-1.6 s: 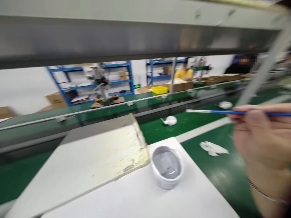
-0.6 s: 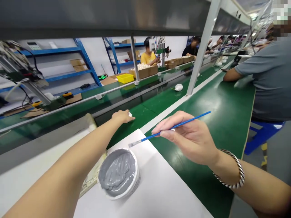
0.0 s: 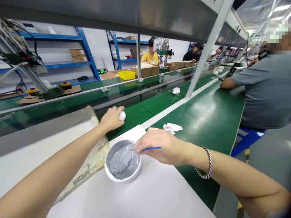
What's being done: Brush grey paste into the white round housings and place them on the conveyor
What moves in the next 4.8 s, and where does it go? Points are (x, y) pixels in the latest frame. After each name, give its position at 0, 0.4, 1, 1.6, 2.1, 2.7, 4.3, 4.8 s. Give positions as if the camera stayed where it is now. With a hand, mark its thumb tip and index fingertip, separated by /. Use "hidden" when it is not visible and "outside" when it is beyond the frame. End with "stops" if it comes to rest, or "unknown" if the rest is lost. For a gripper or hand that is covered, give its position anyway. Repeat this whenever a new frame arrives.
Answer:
thin blue paintbrush: (146, 149) (141, 143) (139, 133) (142, 132) (140, 125) (118, 138) (148, 125) (136, 148)
white round housing: (121, 116) (109, 123) (70, 145) (82, 157) (79, 164) (84, 165) hidden hidden
right hand: (139, 151)/(139, 155) (137, 147)/(136, 150) (141, 125)/(144, 128) (145, 125)/(148, 127) (144, 118)/(148, 119) (119, 134)/(123, 133) (147, 124)/(149, 124) (131, 151)/(130, 156)

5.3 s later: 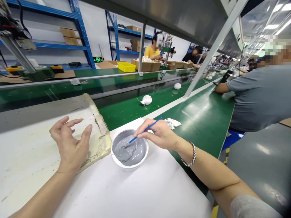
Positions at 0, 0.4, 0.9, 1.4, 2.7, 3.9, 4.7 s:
thin blue paintbrush: (142, 133) (142, 125) (148, 126) (155, 132) (149, 117) (132, 135) (181, 113)
left hand: (94, 127)/(83, 119) (93, 127)/(82, 119) (97, 119)/(91, 115) (141, 104)/(139, 100) (31, 129)/(4, 100) (78, 147)/(88, 142) (84, 163)/(84, 145)
right hand: (138, 136)/(137, 139) (146, 118)/(148, 119) (153, 118)/(152, 123) (157, 124)/(158, 126) (153, 111)/(155, 114) (132, 131)/(138, 130) (178, 111)/(187, 108)

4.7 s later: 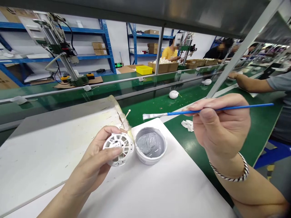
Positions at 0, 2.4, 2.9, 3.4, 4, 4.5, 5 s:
thin blue paintbrush: (205, 111) (166, 124) (171, 125) (178, 119) (175, 119) (169, 110) (159, 126)
white round housing: (174, 94) (174, 94) (174, 94) (165, 96) (144, 97) (114, 136) (115, 148)
right hand: (202, 109)/(211, 106) (170, 118)/(170, 121) (174, 118)/(173, 122) (183, 116)/(184, 116) (185, 115)/(183, 118) (175, 104)/(178, 105) (165, 122)/(169, 120)

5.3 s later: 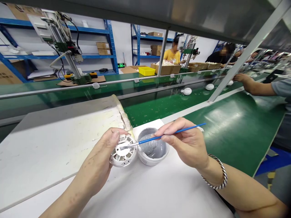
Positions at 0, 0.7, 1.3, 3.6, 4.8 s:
thin blue paintbrush: (163, 136) (166, 135) (186, 149) (173, 135) (173, 129)
white round housing: (123, 150) (126, 148) (129, 155) hidden hidden
left hand: (118, 131)/(126, 136) (117, 134)/(129, 129) (124, 137)/(133, 135) unknown
right hand: (162, 138)/(169, 135) (165, 137)/(172, 135) (180, 153)/(177, 161) (169, 138)/(165, 138) (178, 125)/(175, 125)

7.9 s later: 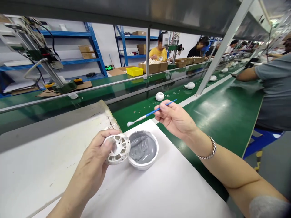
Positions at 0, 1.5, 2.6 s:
thin blue paintbrush: (152, 113) (185, 130) (166, 134)
white round housing: (117, 148) (120, 160) hidden
left hand: (113, 136)/(118, 133) (124, 154)/(123, 139) unknown
right hand: (161, 104)/(163, 107) (176, 129)/(177, 130) (159, 138)/(157, 137)

